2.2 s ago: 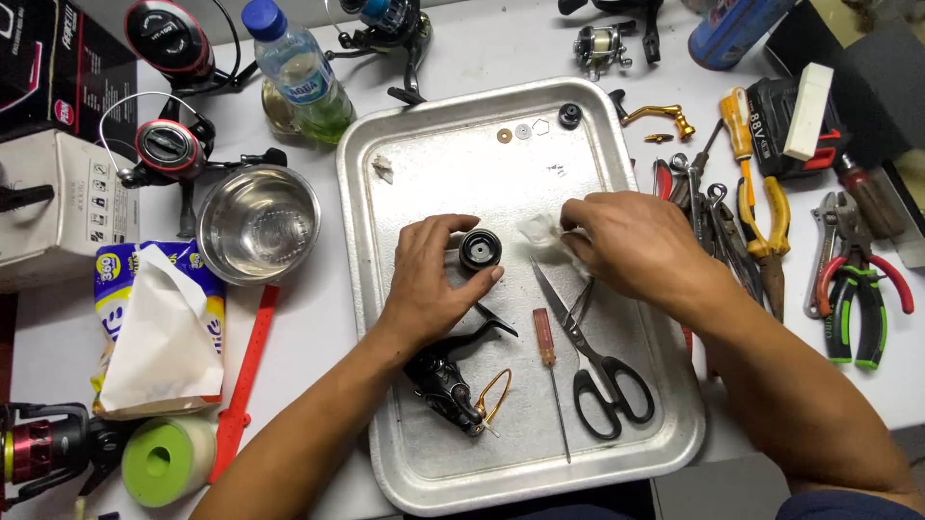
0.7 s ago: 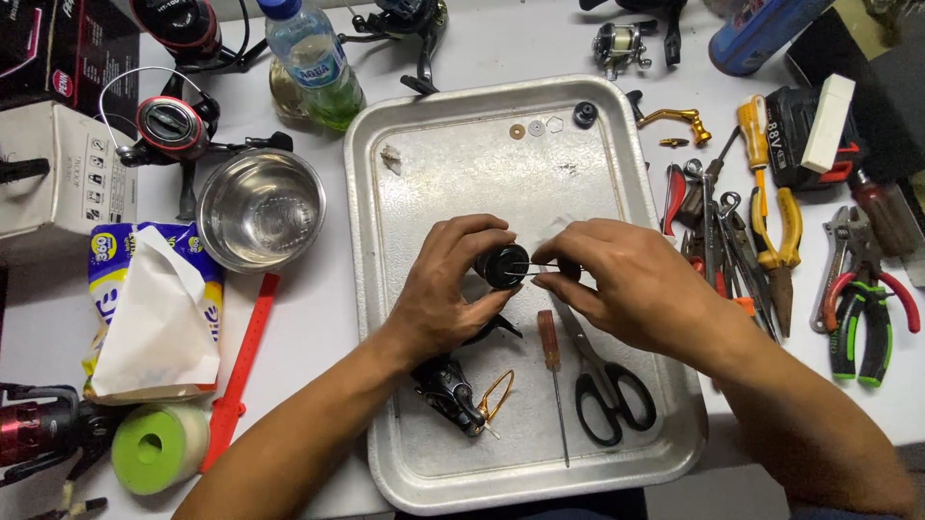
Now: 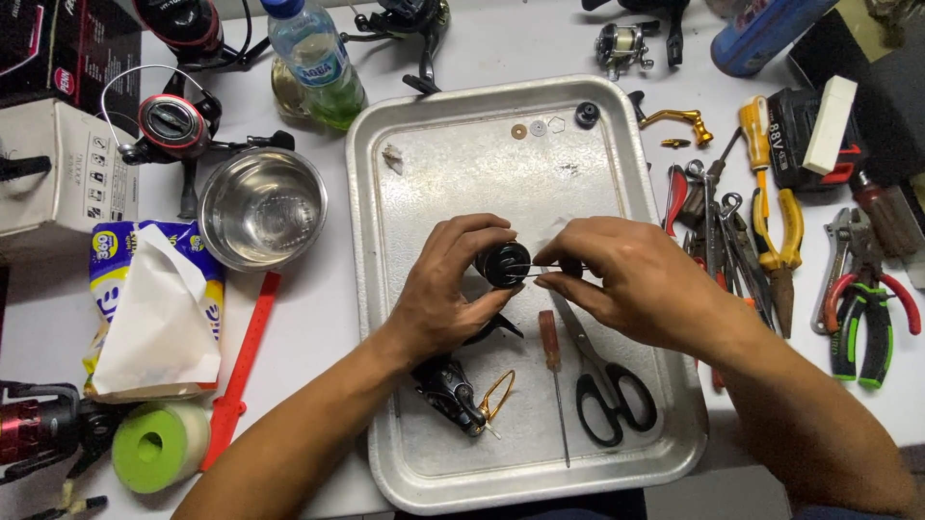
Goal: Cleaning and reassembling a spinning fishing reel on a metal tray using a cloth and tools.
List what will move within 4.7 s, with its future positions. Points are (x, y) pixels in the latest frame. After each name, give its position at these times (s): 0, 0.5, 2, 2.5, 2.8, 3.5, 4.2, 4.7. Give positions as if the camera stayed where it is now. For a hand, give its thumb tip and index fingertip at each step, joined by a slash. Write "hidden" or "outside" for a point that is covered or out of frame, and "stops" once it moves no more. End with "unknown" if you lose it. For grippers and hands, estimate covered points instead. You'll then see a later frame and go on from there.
black reel spool: (504, 264) (498, 260) (491, 255) (490, 254) (488, 252) (481, 245) (483, 243) (476, 244)
metal tweezers: (543, 270) (541, 264) (531, 270) (530, 265) (528, 266) (523, 266) (527, 264) (522, 242)
crumpled white tissue: (554, 233) (556, 232) (552, 232) (551, 231) (552, 232) hidden hidden (660, 247)
left hand: (512, 290)/(510, 234) (504, 273)/(505, 232) (493, 272)/(497, 229) (499, 263)/(499, 229) (495, 266)/(497, 228) (489, 257)/(497, 234) (485, 265)/(494, 216) (482, 254)/(497, 219)
right hand: (540, 285)/(542, 263) (539, 278)/(539, 253) (530, 280)/(532, 258) (526, 275)/(529, 256) (524, 273)/(527, 254) (525, 271)/(525, 255) (526, 273)/(530, 253) (520, 244)/(512, 228)

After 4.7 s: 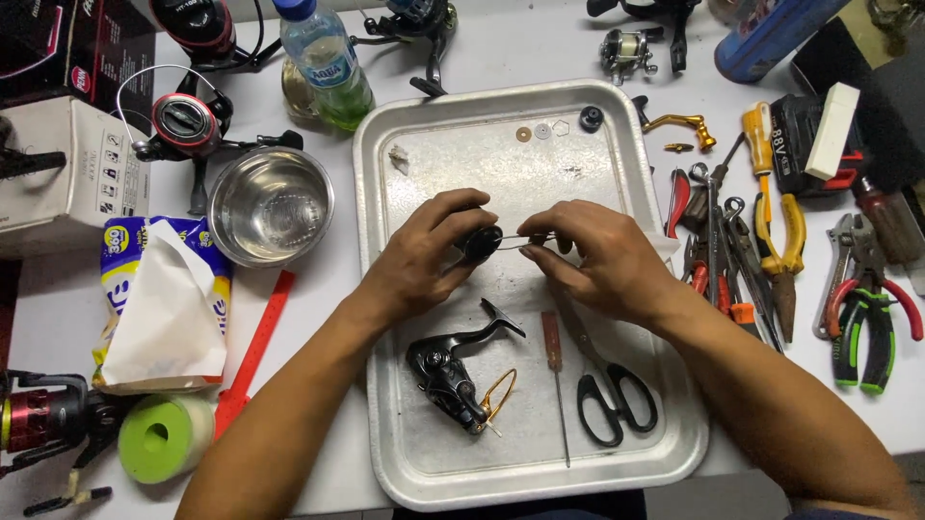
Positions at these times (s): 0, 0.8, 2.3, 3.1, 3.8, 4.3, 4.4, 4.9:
black reel spool: (480, 243) (468, 226) (478, 238) (484, 249) stops
metal tweezers: (526, 241) (515, 245) (519, 248) (536, 238) (519, 254) (561, 257) (560, 261) (562, 271)
crumpled white tissue: (662, 247) (663, 248) (663, 245) (662, 246) (662, 246) (558, 236) (559, 236) (586, 233)
silver metal washer: hidden hidden hidden (512, 238) (491, 258) (482, 271) stops
left hand: (486, 253)/(501, 218) (472, 238)/(494, 211) (482, 250)/(504, 223) (503, 282)/(494, 222) (498, 271)/(497, 244) (488, 267)/(492, 234) stops
right hand: (524, 243)/(516, 227) (528, 248)/(519, 240) (530, 243)/(521, 241) (538, 240)/(535, 236) (526, 259)/(520, 255) (576, 272)/(575, 257) (574, 273)/(575, 266) (586, 283)/(589, 267)

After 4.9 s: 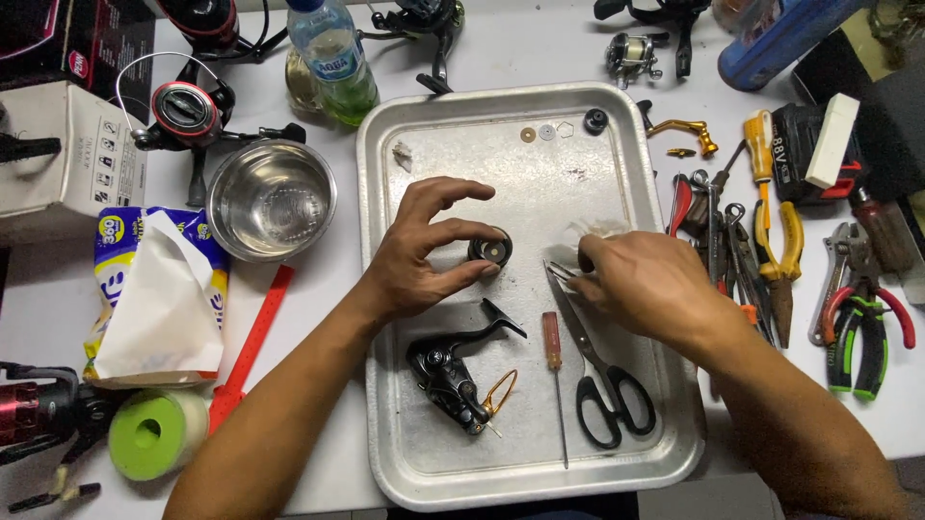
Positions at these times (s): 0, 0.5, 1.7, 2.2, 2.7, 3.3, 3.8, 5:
crumpled white tissue: (590, 235) (583, 212) (526, 287) (534, 287) (550, 271) (557, 271) (555, 282) (531, 260)
left hand: (497, 264)/(499, 235) (497, 265)/(499, 237) (517, 279)/(529, 261) (517, 286)/(527, 271) (459, 227)/(467, 209) (463, 228)/(469, 214) (487, 253)/(494, 235) (505, 271)/(522, 254)
right hand: (589, 285)/(592, 270) (591, 242)/(602, 237) (528, 275)/(510, 283) (533, 272)/(530, 282) (548, 257)/(542, 265) (552, 248)/(554, 270) (545, 262)/(551, 266) (543, 261)/(533, 261)

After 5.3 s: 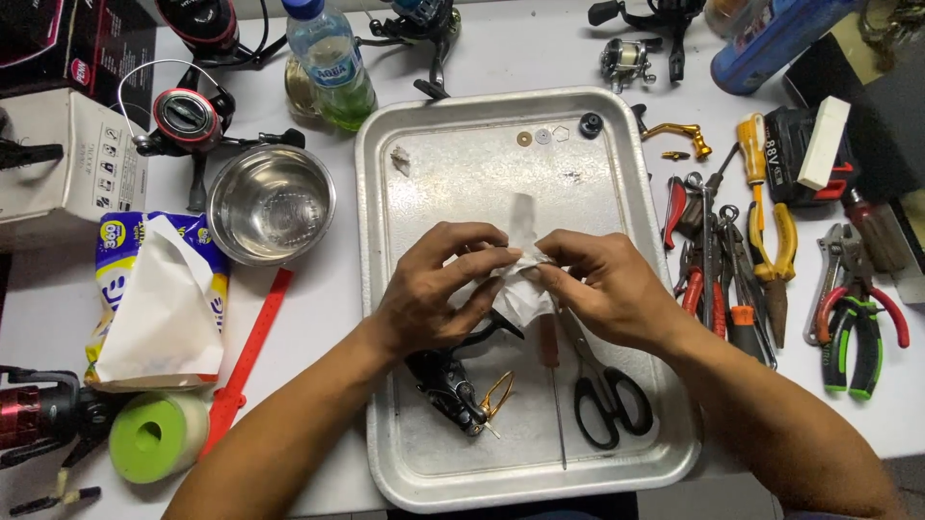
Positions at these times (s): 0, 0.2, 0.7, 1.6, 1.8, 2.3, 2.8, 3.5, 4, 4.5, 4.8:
crumpled white tissue: (522, 272) (529, 289) (527, 291) (525, 290) (519, 299) (509, 289) (617, 311) (582, 326) stops
silver metal washer: hidden hidden hidden hidden hidden hidden (481, 225) (490, 242) (497, 148) stops
left hand: (502, 276)/(519, 257) (499, 275)/(518, 256) (501, 276)/(517, 257) (508, 280)/(514, 265) (509, 280)/(509, 269) (504, 273)/(510, 276) (473, 230)/(473, 214) (487, 249)/(481, 214) (508, 277)/(480, 209) (503, 271)/(487, 228) (510, 279)/(500, 228)
right hand: (533, 265)/(526, 270) (531, 277)/(541, 278) (527, 283)/(542, 284) (534, 264)/(512, 292) (524, 273)/(508, 315) (524, 262)/(494, 298) (599, 261)/(603, 259) (498, 239)/(499, 231) (507, 143)/(509, 140) (556, 257)/(560, 252) (572, 289)/(575, 277)

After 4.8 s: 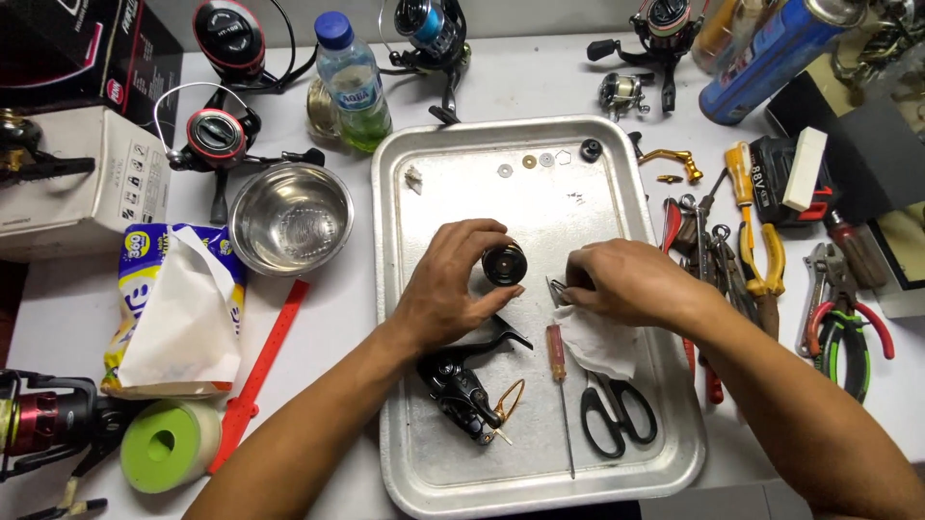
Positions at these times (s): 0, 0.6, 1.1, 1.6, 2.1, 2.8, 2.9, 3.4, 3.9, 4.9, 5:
metal tweezers: (561, 292) (572, 252) (548, 275) (545, 277) (548, 276) (555, 266) (557, 265) (568, 260) (570, 274) hidden hidden
crumpled white tissue: (598, 338) (598, 338) (598, 338) (598, 338) (598, 338) (598, 338) (598, 338) (598, 338) (598, 338) (535, 299) (539, 306)
brown drag washer: (501, 268) (511, 280) hidden hidden hidden (524, 268) (526, 267) (504, 252) (504, 259) hidden hidden
left hand: (519, 290)/(510, 242) (528, 302)/(522, 250) (528, 299)/(527, 247) (524, 293)/(528, 247) (525, 292)/(526, 246) (522, 302)/(511, 255) (528, 303)/(516, 248) (498, 256)/(497, 259) (498, 258)/(495, 265) (514, 285)/(503, 287) (507, 283)/(503, 285)
right hand: (577, 301)/(579, 291) (573, 262)/(564, 248) (544, 283)/(537, 271) (540, 281)/(535, 268) (540, 279)/(535, 269) (553, 270)/(552, 261) (553, 266)/(551, 258) (566, 269)/(561, 253) (593, 279)/(584, 272) (520, 297)/(519, 275) (527, 289)/(525, 275)

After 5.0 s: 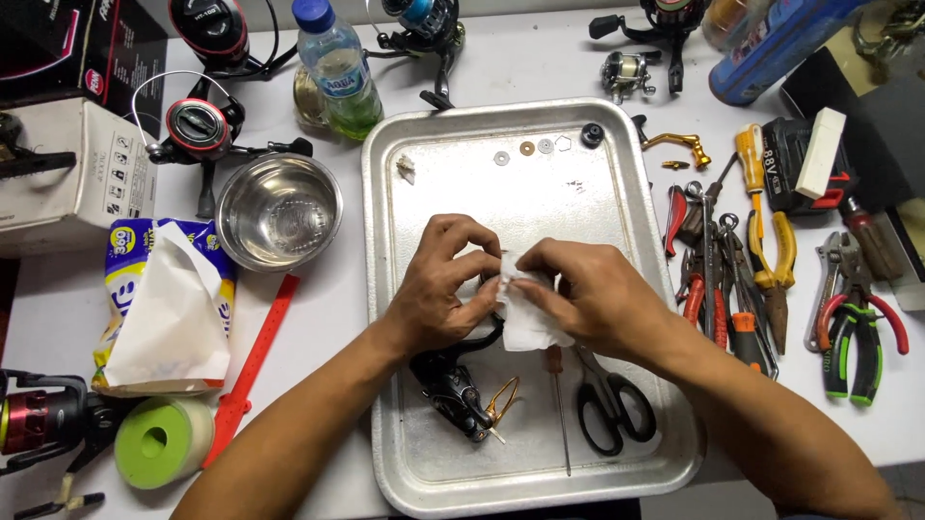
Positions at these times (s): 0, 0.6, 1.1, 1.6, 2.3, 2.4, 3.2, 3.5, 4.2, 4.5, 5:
right hand: (522, 285)/(520, 270) (524, 283)/(520, 289) (523, 273)/(522, 267) (528, 273)/(516, 262) (525, 276)/(524, 266) stops

